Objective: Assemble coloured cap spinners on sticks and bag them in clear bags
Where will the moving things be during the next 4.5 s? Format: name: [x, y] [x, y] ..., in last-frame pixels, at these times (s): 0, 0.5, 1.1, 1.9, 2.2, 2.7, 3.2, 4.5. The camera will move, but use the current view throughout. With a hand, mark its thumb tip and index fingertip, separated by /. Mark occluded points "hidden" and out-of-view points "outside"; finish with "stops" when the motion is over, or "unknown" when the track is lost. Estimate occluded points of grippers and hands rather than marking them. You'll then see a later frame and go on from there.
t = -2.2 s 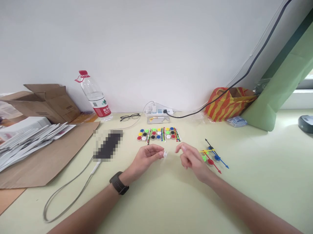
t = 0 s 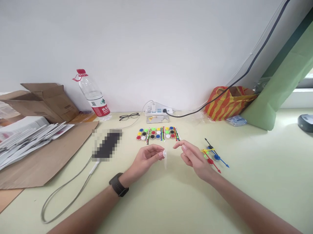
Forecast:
white spinner: [165, 154] [168, 157] [165, 154] [168, 158] [167, 156] [167, 156] [169, 158] [195, 151]
yellow spinner: [205, 151] [205, 151] [205, 151] [205, 151] [205, 151] [205, 151] [205, 151] [199, 154]
left hand: [165, 154]/[166, 151] [168, 159]/[168, 157] [165, 154]/[165, 152] [168, 159]/[169, 157] [167, 157]/[167, 155] [167, 157]/[167, 155] [169, 162]/[169, 159] [168, 159]/[168, 158]
right hand: [183, 145]/[174, 151] [170, 158]/[172, 164] [177, 147]/[172, 144] [169, 158]/[172, 163] [176, 151]/[173, 146] [171, 156]/[174, 161] [169, 158]/[173, 164] [198, 143]/[199, 146]

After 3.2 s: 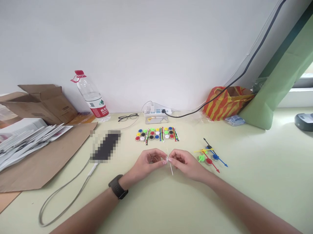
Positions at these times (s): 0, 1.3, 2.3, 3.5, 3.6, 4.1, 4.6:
white spinner: [168, 159] [194, 152] [165, 161] stops
blue spinner: [216, 157] [211, 160] [180, 174] stops
yellow spinner: [203, 151] [198, 154] [171, 172] stops
green spinner: [202, 158] [201, 158] [175, 179] stops
red spinner: [209, 161] [208, 163] [186, 180] stops
clear plastic bag: hidden hidden hidden [197, 115] [182, 114] [170, 100] [168, 107]
left hand: [168, 162]/[168, 159] [167, 160]/[167, 159] [171, 172]/[174, 158] [166, 139]/[161, 122] [172, 130]/[163, 109] [154, 109]/[160, 111] [163, 118]/[164, 121]
right hand: [168, 159]/[171, 164] [197, 143]/[198, 146] [190, 136]/[191, 131] [198, 115]/[197, 112] [190, 117]/[190, 113] [186, 106]/[188, 105] [175, 113]/[176, 113]

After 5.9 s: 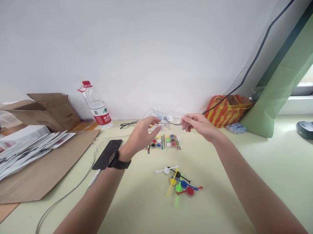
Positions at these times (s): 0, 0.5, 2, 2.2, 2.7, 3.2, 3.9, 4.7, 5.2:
clear plastic bag: [170, 122] [169, 134] [169, 165] [171, 165] [163, 144] [166, 122] [168, 119] [167, 119] [163, 144]
left hand: [161, 128]/[162, 124] [172, 136]/[172, 136] outside/[193, 200] outside/[192, 197] [172, 163]/[183, 153] [155, 116]/[163, 123] [149, 111]/[164, 121] [143, 109]/[159, 114] [159, 128]/[154, 142]
right hand: [181, 118]/[181, 126] [175, 127]/[175, 130] [189, 196]/[151, 158] [185, 194]/[150, 155] [183, 153]/[165, 133] [178, 133]/[171, 125] [184, 114]/[184, 116] [180, 132]/[180, 133] [183, 123]/[178, 125]

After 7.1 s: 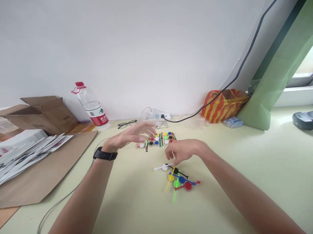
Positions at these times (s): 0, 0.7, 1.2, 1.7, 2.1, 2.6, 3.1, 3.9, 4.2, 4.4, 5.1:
white spinner: [165, 167] [166, 150] [170, 124] [165, 136] [153, 143] [147, 150] [146, 152] [149, 153] stops
black spinner: [176, 171] [176, 171] [176, 171] [176, 171] [176, 171] [173, 166] [181, 131] [166, 131] [168, 133] [167, 134] [166, 137]
clear plastic bag: [147, 132] [151, 130] [156, 132] [158, 140] [151, 143] [148, 146] [148, 148] [152, 148] stops
left hand: [144, 141]/[157, 127] [152, 139]/[150, 120] [160, 143]/[161, 122] [162, 148]/[168, 138] [156, 147]/[164, 137] [156, 147]/[163, 138] [154, 144]/[162, 139] [155, 142]/[167, 139] [156, 142]/[167, 140] [156, 142]/[166, 141] [158, 144]/[167, 144]
right hand: [176, 168]/[171, 162] [172, 146]/[170, 150] [179, 119]/[180, 118] [173, 128]/[174, 128] [183, 144]/[181, 147] [176, 170]/[173, 169] [184, 130]/[180, 122] [173, 124]/[172, 125] [172, 125]/[170, 127] [173, 130]/[170, 131] [171, 130]/[169, 131]

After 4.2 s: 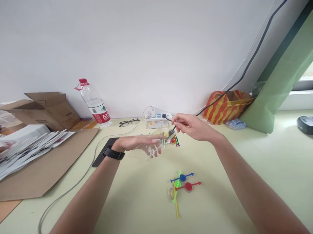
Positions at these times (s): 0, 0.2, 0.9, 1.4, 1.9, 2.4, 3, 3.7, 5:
white spinner: [152, 152] [152, 152] [153, 153] [153, 151] [153, 150] [153, 150] [153, 150] [154, 150] [161, 156]
black spinner: [171, 133] [171, 134] [169, 137] [164, 140] [157, 147] [157, 146] [157, 147] [158, 146] [164, 153]
blue spinner: [182, 177] [182, 177] [182, 177] [182, 177] [182, 177] [184, 180] [181, 167] [180, 120] [163, 151]
clear plastic bag: [155, 147] [155, 147] [156, 147] [156, 146] [155, 145] [155, 145] [155, 145] [156, 146] [164, 149]
left hand: [159, 142]/[169, 140] [159, 142]/[168, 140] [160, 143]/[169, 144] [161, 140]/[170, 137] [160, 139]/[169, 136] [160, 139]/[168, 137] [159, 138]/[168, 137] [159, 135]/[170, 137] [163, 134]/[176, 145]
right hand: [175, 125]/[173, 127] [176, 130]/[173, 131] [174, 130]/[171, 131] [173, 133]/[172, 133] [186, 143]/[184, 146] [183, 188]/[178, 180] [178, 166]/[178, 163] [187, 116]/[187, 115] [177, 141]/[173, 142]

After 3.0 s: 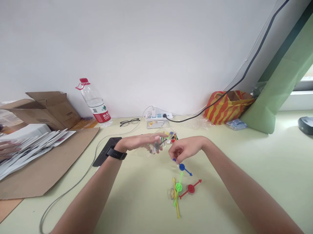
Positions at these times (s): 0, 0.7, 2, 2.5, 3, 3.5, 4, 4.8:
white spinner: [154, 150] [155, 150] [161, 156] [167, 143] [159, 154] hidden hidden hidden
black spinner: [157, 146] [159, 146] [165, 152] [169, 139] hidden hidden hidden hidden
blue spinner: [182, 167] [181, 120] [164, 151] [170, 135] [160, 147] [162, 149] [164, 152] [167, 153]
yellow spinner: [174, 194] [174, 194] [174, 194] [174, 194] [176, 196] [172, 185] [165, 137] [175, 121]
clear plastic bag: [156, 145] [157, 145] [165, 149] [170, 133] [165, 144] [165, 144] [170, 154] [171, 153]
left hand: [160, 137]/[169, 136] [160, 135]/[171, 136] [164, 133]/[177, 144] [167, 130]/[174, 140] [167, 148]/[165, 144] [171, 155]/[169, 147] [173, 155]/[172, 150] [175, 158]/[173, 151]
right hand: [179, 165]/[178, 163] [188, 116]/[188, 115] [177, 140]/[173, 141] [185, 118]/[180, 114] [183, 192]/[178, 195] [171, 184]/[173, 186] [167, 134]/[169, 135] [177, 118]/[176, 119]

